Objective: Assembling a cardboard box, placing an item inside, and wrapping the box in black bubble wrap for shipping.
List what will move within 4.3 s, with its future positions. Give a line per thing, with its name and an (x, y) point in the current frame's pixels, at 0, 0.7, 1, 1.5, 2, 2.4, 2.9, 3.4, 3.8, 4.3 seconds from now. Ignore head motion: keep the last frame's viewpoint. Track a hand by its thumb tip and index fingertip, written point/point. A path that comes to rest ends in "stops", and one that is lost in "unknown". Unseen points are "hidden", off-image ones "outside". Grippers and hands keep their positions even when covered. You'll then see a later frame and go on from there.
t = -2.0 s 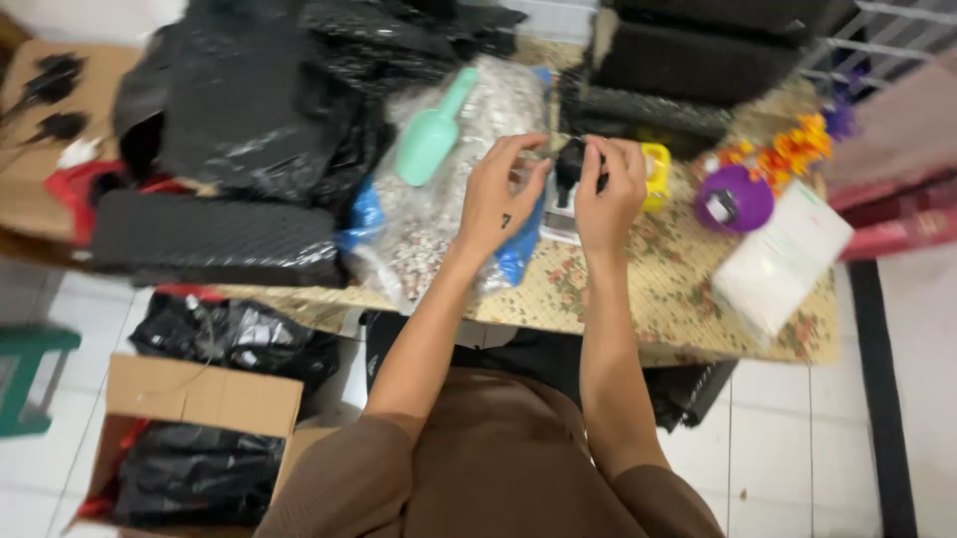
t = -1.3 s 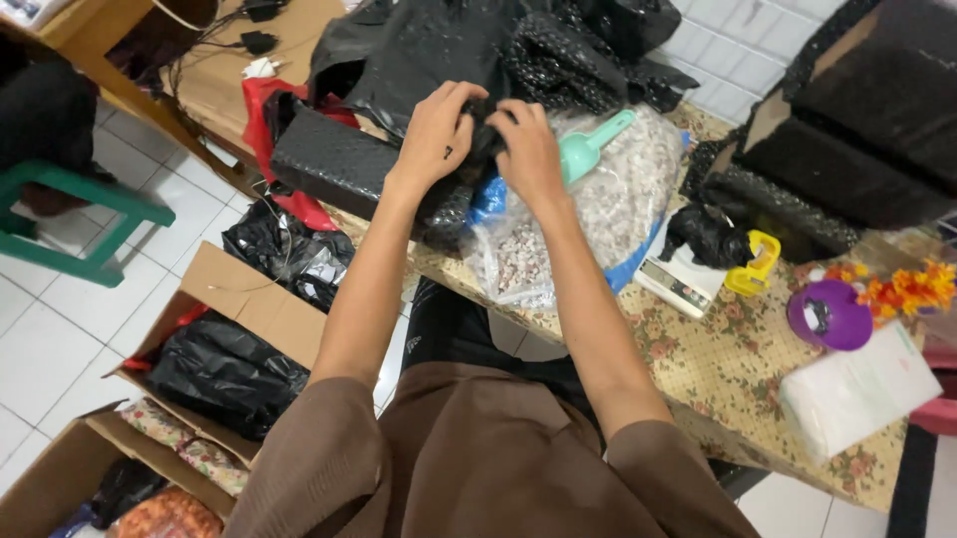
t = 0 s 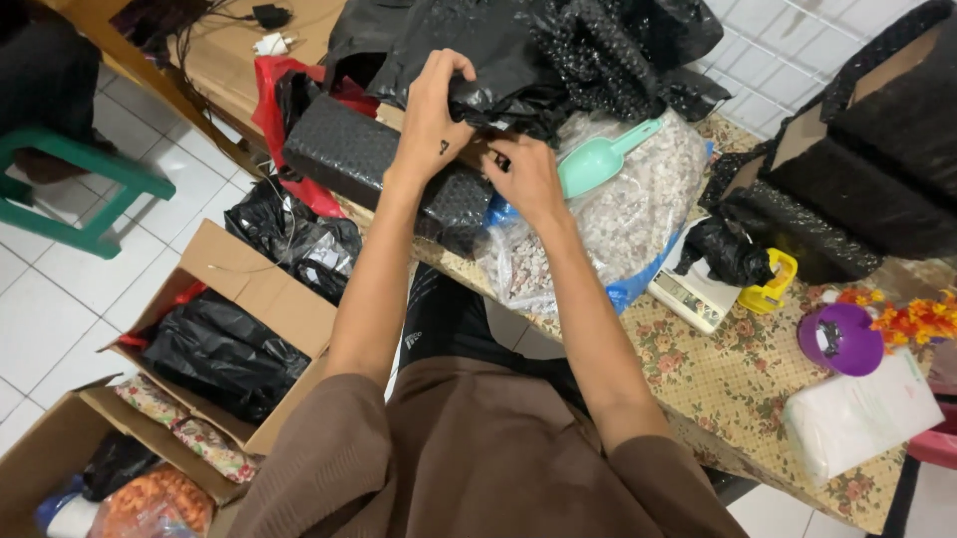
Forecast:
small brown cardboard box: (473, 152) (481, 148) (478, 148) (492, 130) (559, 143) (695, 161) (691, 159) (687, 163) (675, 156) (686, 174)
large black plastic bag: (464, 57) (466, 44) (468, 46) (499, 38) (524, 46) (477, 42) (501, 66) stops
left hand: (464, 108)/(467, 87) (462, 128)/(473, 94) (466, 118)/(475, 87) (444, 95)/(447, 62) (440, 82)/(482, 46) (437, 123)/(471, 80) (542, 129)/(526, 81) (628, 167)/(623, 146) (614, 179)/(657, 157) (713, 161)/(730, 73)
right hand: (487, 155)/(483, 154) (490, 151)/(492, 140) (483, 155)/(484, 154) (505, 161)/(522, 145) (656, 139)/(656, 130) (898, 172)/(899, 111) (862, 215)/(882, 181) (774, 222)/(795, 204) (754, 182)/(776, 165) (713, 160)/(725, 133)

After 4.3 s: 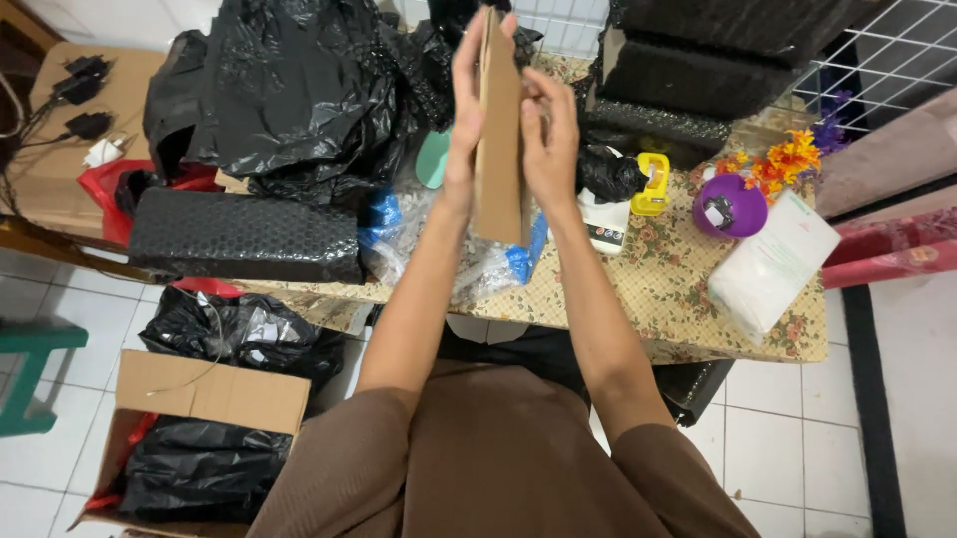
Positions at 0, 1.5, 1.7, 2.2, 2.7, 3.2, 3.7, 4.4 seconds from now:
small brown cardboard box: (499, 127) (533, 156) (532, 165) (581, 157) (545, 179) (537, 136) (512, 147) (534, 143)
left hand: (498, 110)/(484, 22) (584, 137)/(589, 41) (583, 131)/(563, 23) (528, 143)/(546, 37) (531, 121)/(509, 99) (547, 167)/(533, 159) (556, 179)/(549, 167) (433, 101)/(448, 55)
right hand: (526, 102)/(524, 73) (585, 66)/(550, 76) (597, 81)/(608, 107) (686, 110)/(672, 113) (631, 129)/(624, 129) (612, 118)/(601, 108) (574, 167)/(566, 141) (672, 107)/(611, 116)

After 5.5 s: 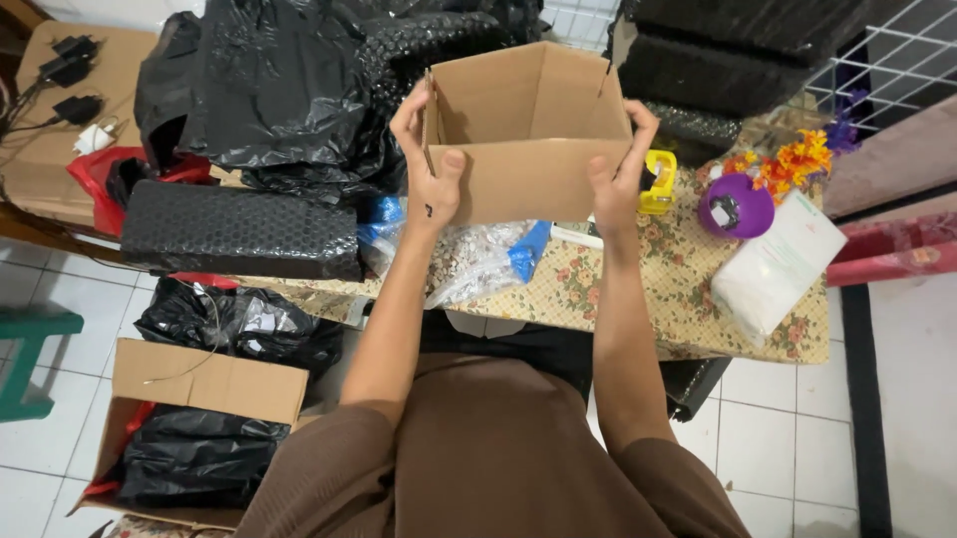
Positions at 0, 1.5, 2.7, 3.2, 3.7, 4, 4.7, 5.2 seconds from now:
small brown cardboard box: (528, 134) (518, 142) (538, 154) (492, 147) (495, 147) (506, 145) (525, 140) (513, 144)
left hand: (453, 158)/(425, 97) (418, 174)/(466, 142) (493, 153)/(482, 151) (563, 165)/(555, 163) (570, 190)/(564, 201) (582, 211)/(573, 183) (464, 162)/(478, 133) (457, 182)/(481, 161)
right hand: (596, 155)/(622, 111) (614, 151)/(588, 96) (616, 112)/(608, 109) (617, 103)/(590, 92) (588, 129)/(579, 95) (548, 142)/(569, 103) (567, 104)/(578, 95) (565, 129)/(576, 93)

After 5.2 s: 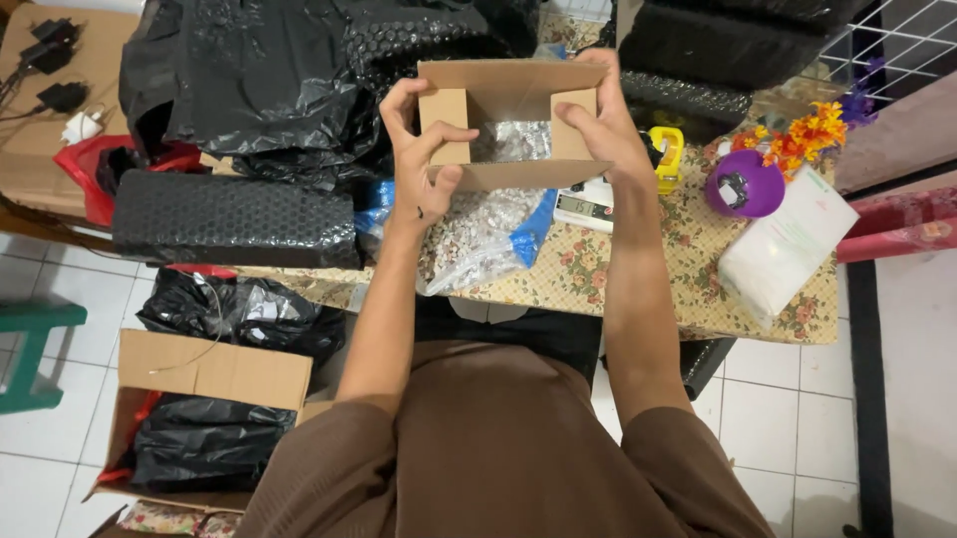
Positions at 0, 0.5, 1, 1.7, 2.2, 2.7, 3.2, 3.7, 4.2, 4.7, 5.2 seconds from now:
small brown cardboard box: (511, 124) (491, 119) (491, 128) (491, 139) (487, 137) (483, 137) (497, 136) (482, 135) stops
left hand: (453, 167)/(477, 144) (426, 163)/(453, 140) (431, 142)/(382, 88) (426, 127)/(436, 125) (509, 106)/(492, 88) (457, 89)/(437, 104) (496, 92)/(488, 82) (653, 198)/(670, 185) (665, 155)/(681, 137) (680, 152)/(691, 143) (677, 155)/(691, 144)
right hand: (566, 107)/(576, 68) (623, 121)/(609, 44) (554, 101)/(590, 37) (540, 98)/(549, 71) (529, 99)/(541, 84) (516, 102)/(541, 75) (635, 83)/(611, 62) (698, 178)/(696, 167) (672, 167)/(702, 152) (691, 172)/(683, 175) (688, 172)/(681, 179)

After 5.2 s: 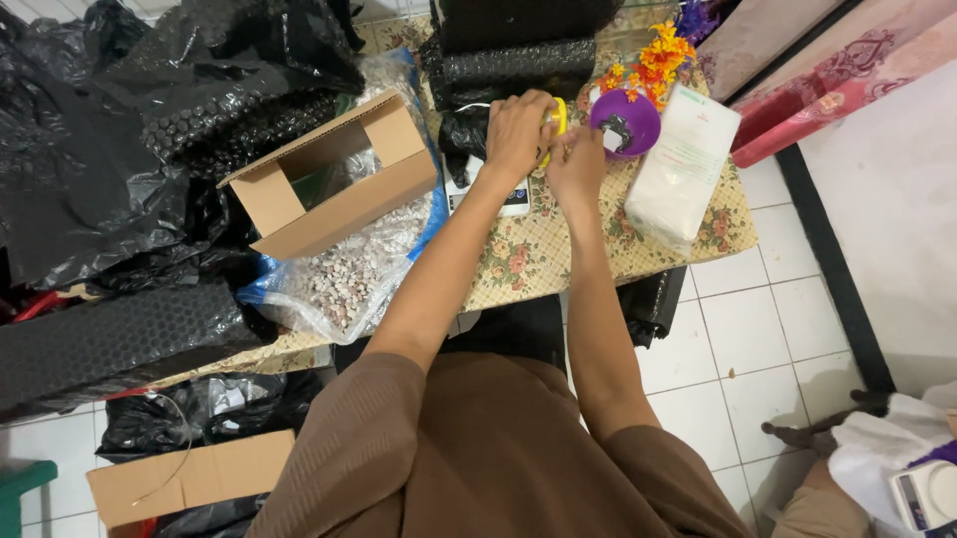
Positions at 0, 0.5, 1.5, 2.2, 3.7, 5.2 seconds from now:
small brown cardboard box: (330, 175) (330, 175) (330, 175) (330, 175) (330, 175) (350, 184)
strip of clear tape: hidden (554, 153) (549, 163) (554, 159) (473, 159) (399, 128)
left hand: (546, 124)/(555, 110) (564, 128)/(563, 109) (547, 127)/(558, 105) (547, 123)/(556, 107) (465, 178)/(467, 154) (309, 196)/(295, 138)
right hand: (560, 138)/(557, 147) (554, 158)/(549, 158) (554, 157)/(551, 158) (555, 164)/(550, 163) (481, 154)/(486, 139) (364, 158)/(398, 129)

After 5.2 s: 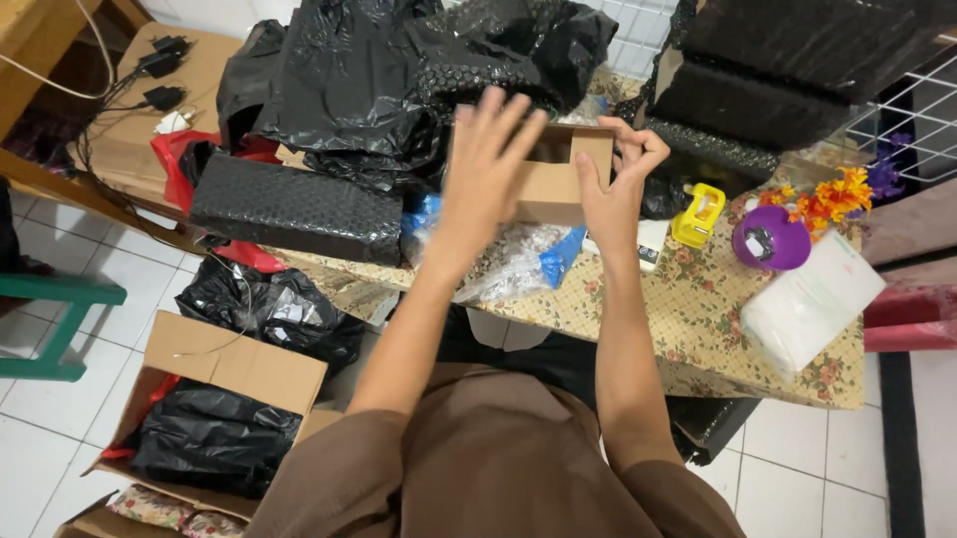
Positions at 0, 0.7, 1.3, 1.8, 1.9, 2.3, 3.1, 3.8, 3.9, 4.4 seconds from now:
strip of clear tape: (625, 142) (630, 144) (618, 126) (608, 122) (608, 121) (609, 124) (589, 143) stops
left hand: (513, 164)/(545, 114) (571, 161)/(555, 166) (587, 179)/(565, 169) (591, 188)/(577, 156) (590, 189)/(574, 163) (579, 155)/(569, 154) (588, 142)/(570, 158) (577, 129)/(573, 146) (578, 130)/(573, 148) (551, 157)/(572, 143)
right hand: (580, 153)/(625, 142) (591, 157)/(633, 146) (583, 151)/(623, 120) (578, 149)/(609, 116) (577, 148)/(610, 113) (580, 144)/(610, 120) (591, 150)/(591, 157) (592, 145)/(599, 134) (597, 142)/(598, 141) (603, 149)/(605, 151)

